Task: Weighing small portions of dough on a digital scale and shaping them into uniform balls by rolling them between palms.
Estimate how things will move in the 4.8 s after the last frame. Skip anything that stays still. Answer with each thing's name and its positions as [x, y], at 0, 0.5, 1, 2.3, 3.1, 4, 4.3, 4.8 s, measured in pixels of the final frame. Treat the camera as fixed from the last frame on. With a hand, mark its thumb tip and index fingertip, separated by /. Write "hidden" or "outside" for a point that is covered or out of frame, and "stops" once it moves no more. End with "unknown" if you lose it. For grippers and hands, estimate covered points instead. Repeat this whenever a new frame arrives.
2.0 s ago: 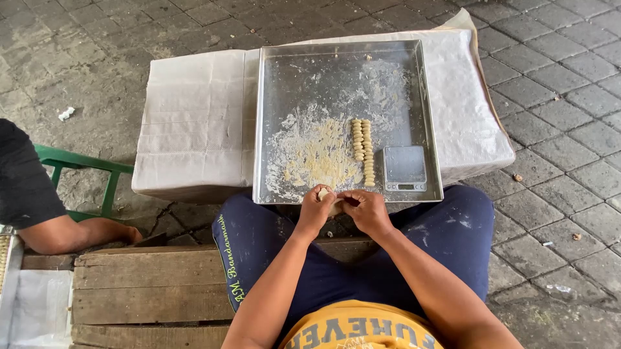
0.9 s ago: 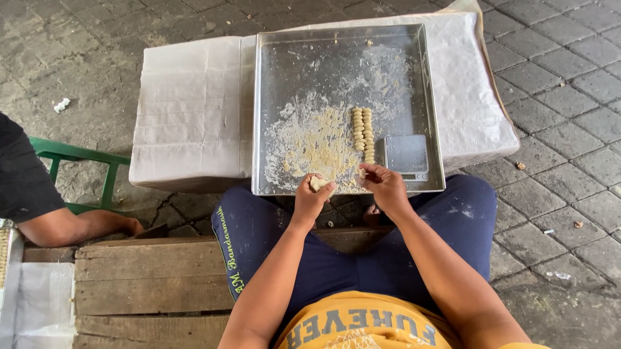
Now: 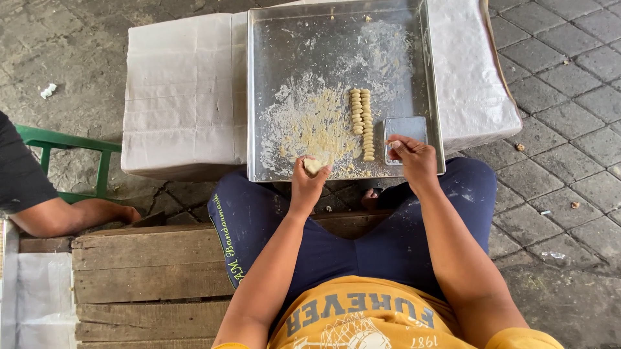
large dough lump: [313, 166] [333, 176] [335, 180] [309, 173] [290, 157] stops
small dough piece: [394, 144] [348, 169] [348, 172] [408, 137] [403, 137] [395, 144] [392, 146] [348, 174]
left hand: [327, 167]/[316, 163] [348, 173]/[344, 161] [347, 175]/[345, 171] [312, 171]/[316, 166] [298, 149]/[292, 152] [298, 155]/[261, 130] [311, 155]/[290, 133] [346, 180]/[347, 171]
right hand: [394, 144]/[391, 138] [352, 169]/[355, 163] [350, 174]/[352, 168] [406, 140]/[411, 131] [430, 135]/[430, 129] [406, 140]/[409, 138] [391, 146]/[396, 142] [343, 173]/[343, 183]

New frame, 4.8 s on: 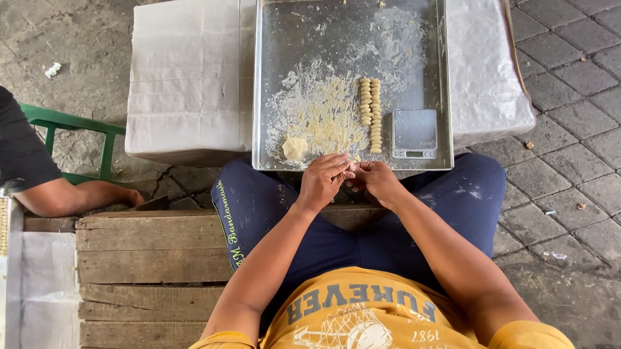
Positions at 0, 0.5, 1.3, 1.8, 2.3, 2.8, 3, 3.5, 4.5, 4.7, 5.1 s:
left hand: [351, 172]/[352, 163] [355, 174]/[357, 161] [320, 151]/[336, 140] [318, 153]/[374, 157] [323, 148]/[382, 155] [323, 152]/[384, 154] [320, 153]/[371, 141] [317, 148]/[370, 140] [327, 147]/[380, 140] [311, 144]/[365, 135] [321, 147]/[370, 137]
right hand: [349, 165]/[348, 175] [353, 167]/[356, 169] [338, 171]/[330, 158] [326, 194]/[334, 128] [333, 206]/[340, 130] [335, 214]/[340, 135] [314, 255]/[303, 171] [312, 261]/[300, 174] [323, 252]/[313, 166] [334, 249]/[323, 173] [319, 264]/[303, 185]

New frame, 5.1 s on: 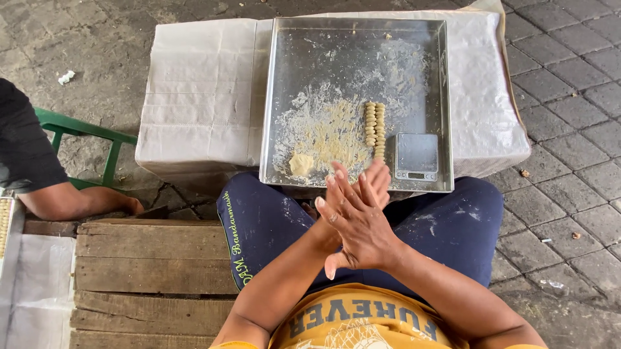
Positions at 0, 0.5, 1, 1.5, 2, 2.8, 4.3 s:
left hand: [330, 166]/[377, 158] [332, 160]/[379, 158] [335, 169]/[383, 167] [340, 175]/[393, 173] [338, 168]/[393, 174] [343, 173]/[400, 170] [340, 170]/[404, 171]
right hand: [326, 279]/[315, 201] [327, 275]/[319, 191] [325, 260]/[324, 177] [344, 241]/[347, 155] [347, 235]/[352, 157] [321, 277]/[308, 194] [338, 231]/[344, 156]

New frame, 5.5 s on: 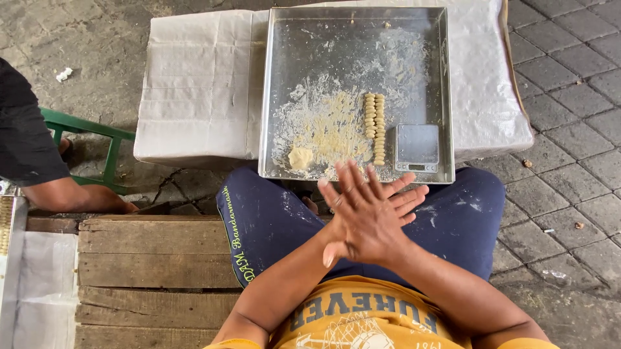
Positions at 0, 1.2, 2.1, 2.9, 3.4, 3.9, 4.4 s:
left hand: [336, 161]/[400, 160] [336, 159]/[396, 158] [335, 159]/[396, 157] [320, 157]/[377, 144] [333, 160]/[380, 152] [344, 156]/[387, 150] [339, 169]/[394, 167]
right hand: [325, 267]/[318, 181] [321, 277]/[316, 198] [339, 241]/[350, 151] [331, 267]/[327, 188] [324, 278]/[319, 195] [325, 258]/[327, 168] [335, 245]/[342, 152]

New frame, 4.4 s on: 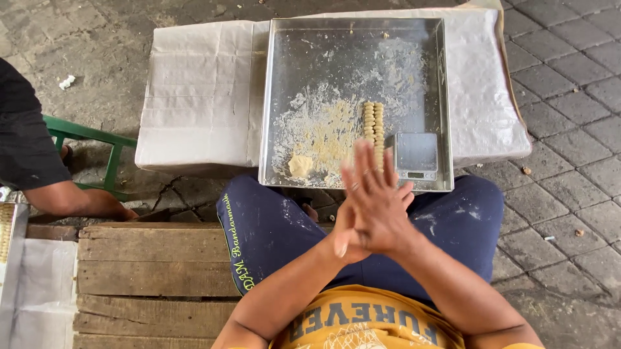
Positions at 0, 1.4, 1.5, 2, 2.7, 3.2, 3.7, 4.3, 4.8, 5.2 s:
left hand: [339, 178]/[393, 176] [323, 164]/[383, 158] [319, 161]/[382, 160] [320, 165]/[381, 156] [317, 164]/[388, 161] [322, 169]/[388, 167] [334, 182]/[390, 178] [326, 173]/[385, 170] [337, 178]/[392, 177] [315, 197]/[364, 162]
right hand: [334, 254]/[340, 161] [323, 281]/[311, 200] [335, 254]/[328, 180] [325, 271]/[319, 196] [334, 267]/[326, 189] [322, 282]/[310, 205] [317, 289]/[303, 210] [321, 278]/[314, 200] [319, 287]/[305, 207] [329, 243]/[332, 170]

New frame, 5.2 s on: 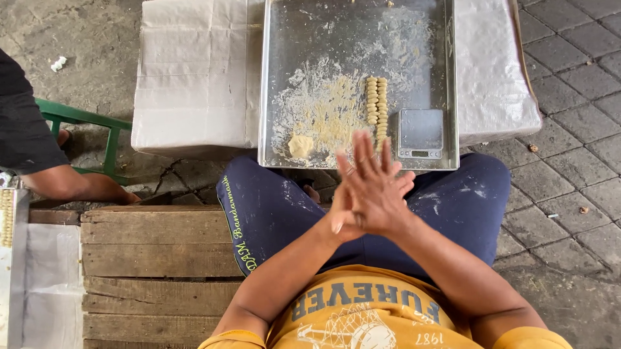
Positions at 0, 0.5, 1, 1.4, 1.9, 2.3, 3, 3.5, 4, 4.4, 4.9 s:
left hand: [317, 179]/[367, 141] [322, 155]/[383, 155] [311, 152]/[371, 142] [341, 164]/[382, 156] [308, 247]/[307, 168] [327, 159]/[388, 165] [327, 151]/[390, 153] [343, 148]/[400, 151] [324, 156]/[382, 155] [315, 147]/[379, 136] [338, 158]/[386, 153]
right hand: [332, 226]/[334, 150] [340, 227]/[339, 150] [338, 233]/[331, 163] [317, 270]/[304, 191] [323, 245]/[313, 166] [343, 223]/[341, 148] [334, 227]/[333, 144] [341, 222]/[340, 139] [340, 226]/[341, 148] [326, 264]/[311, 193] [322, 262]/[308, 180]

